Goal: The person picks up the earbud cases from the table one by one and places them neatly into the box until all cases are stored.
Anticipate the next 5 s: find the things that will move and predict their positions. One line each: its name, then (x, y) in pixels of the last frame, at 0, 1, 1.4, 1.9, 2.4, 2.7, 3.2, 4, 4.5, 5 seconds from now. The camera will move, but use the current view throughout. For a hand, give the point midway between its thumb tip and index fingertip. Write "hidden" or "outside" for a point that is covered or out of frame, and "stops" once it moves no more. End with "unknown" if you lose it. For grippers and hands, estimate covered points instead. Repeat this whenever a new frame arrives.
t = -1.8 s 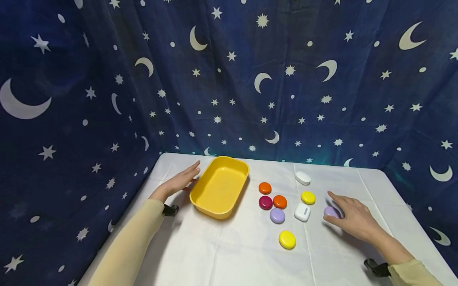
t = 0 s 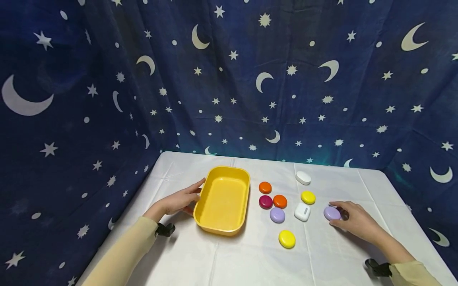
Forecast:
lavender round earbud case: (332, 214) (330, 210) (306, 194) (256, 184) (232, 191) (228, 196) (228, 200) stops
right hand: (333, 215) (330, 212) (307, 195) (257, 187) (232, 194) (228, 199) (232, 193) (282, 181) (306, 187) (311, 196)

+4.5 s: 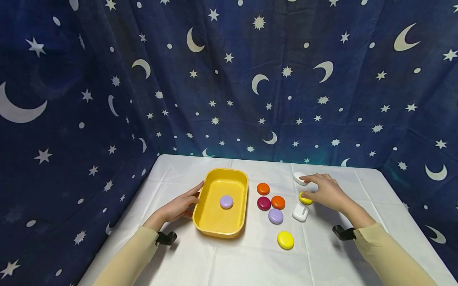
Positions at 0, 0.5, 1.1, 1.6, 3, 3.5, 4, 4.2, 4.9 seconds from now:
yellow round earbud case: (306, 199) (306, 199) (306, 199) (306, 197) (268, 182) (233, 186) (217, 194) (213, 196) (211, 202)
right hand: (303, 187) (308, 196) (307, 198) (307, 199) (269, 183) (235, 189) (217, 196) (214, 198) (224, 190)

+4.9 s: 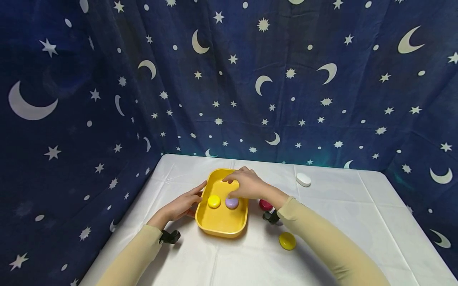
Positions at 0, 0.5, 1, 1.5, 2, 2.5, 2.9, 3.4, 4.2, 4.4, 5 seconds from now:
white oval earbud case: (303, 180) (303, 180) (303, 180) (303, 180) (303, 180) (303, 180) (304, 179) (303, 179) (294, 171) (285, 170) (246, 181)
right hand: (227, 190) (249, 183) (278, 180) (300, 177) (309, 177) (310, 180) (308, 180) (308, 181) (297, 173) (287, 172) (249, 183)

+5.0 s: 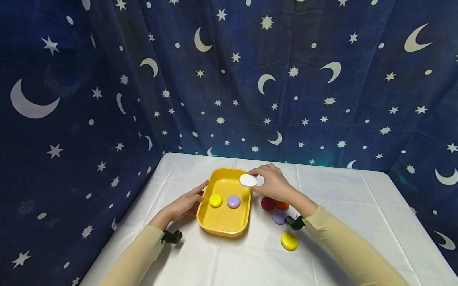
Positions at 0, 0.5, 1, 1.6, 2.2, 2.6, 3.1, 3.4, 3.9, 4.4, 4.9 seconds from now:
white oval earbud case: (248, 180) (230, 200) (227, 210) stops
right hand: (251, 183) (233, 204) (228, 207) (238, 197) (263, 191) (286, 195) (301, 204) (305, 209) (307, 214) stops

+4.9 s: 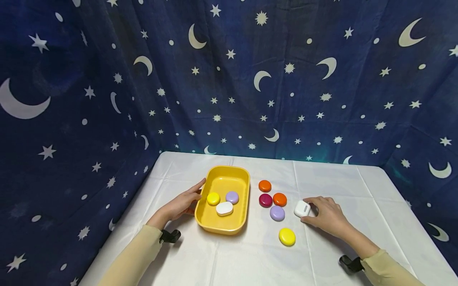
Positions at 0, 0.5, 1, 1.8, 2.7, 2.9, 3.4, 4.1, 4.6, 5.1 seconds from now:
white rectangular earbud case: (302, 209) (300, 206) (273, 188) (229, 186) (222, 186) stops
right hand: (305, 212) (303, 208) (277, 189) (231, 187) (230, 182) (234, 181) (247, 178) (267, 189) (278, 204) (286, 219)

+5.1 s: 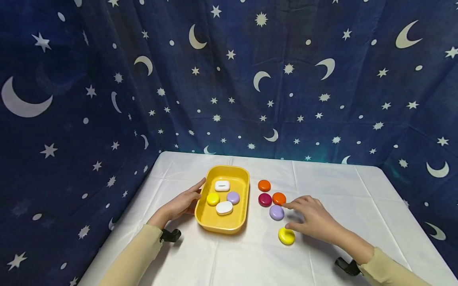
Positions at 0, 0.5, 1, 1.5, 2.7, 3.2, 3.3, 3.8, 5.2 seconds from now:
yellow round earbud case: (286, 236) (286, 236) (287, 235) (287, 235) (263, 197) (243, 182) (239, 182) stops
right hand: (286, 218) (286, 236) (286, 239) (286, 240) (263, 200) (243, 184) (239, 184) (238, 184) (260, 178)

